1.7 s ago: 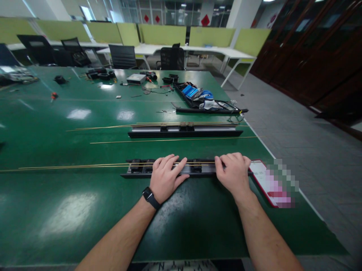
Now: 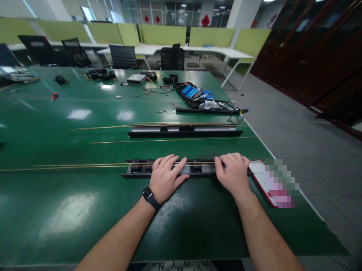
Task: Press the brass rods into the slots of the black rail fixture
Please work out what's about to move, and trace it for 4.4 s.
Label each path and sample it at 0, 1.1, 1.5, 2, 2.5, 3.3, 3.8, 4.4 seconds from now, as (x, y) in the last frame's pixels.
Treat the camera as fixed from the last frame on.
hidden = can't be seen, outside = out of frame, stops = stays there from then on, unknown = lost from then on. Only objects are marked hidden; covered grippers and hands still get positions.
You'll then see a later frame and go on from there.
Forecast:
thin brass rod: (153, 163) (159, 163) (160, 164) (163, 163) (166, 163) (172, 163) (174, 163) (177, 163)

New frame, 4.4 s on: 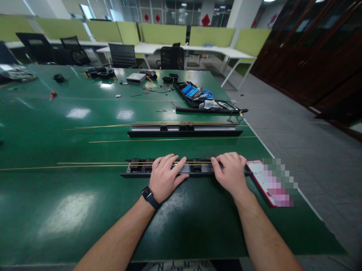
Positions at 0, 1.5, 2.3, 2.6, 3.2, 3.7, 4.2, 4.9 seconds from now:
thin brass rod: (177, 163) (183, 163) (189, 162) (189, 163) (193, 162) (195, 163) (197, 163) (202, 162)

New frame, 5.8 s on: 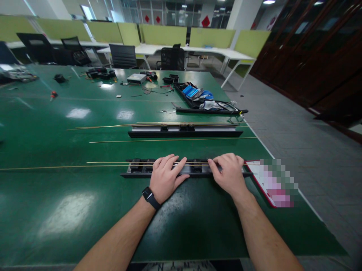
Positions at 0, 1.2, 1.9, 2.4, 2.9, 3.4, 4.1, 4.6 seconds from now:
thin brass rod: (206, 163) (212, 163) (216, 163) (219, 163) (222, 163) (225, 163) (228, 163) (231, 163)

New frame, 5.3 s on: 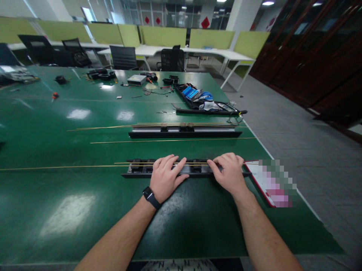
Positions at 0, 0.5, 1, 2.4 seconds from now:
thin brass rod: (233, 163) (236, 163) (239, 163) (246, 163)

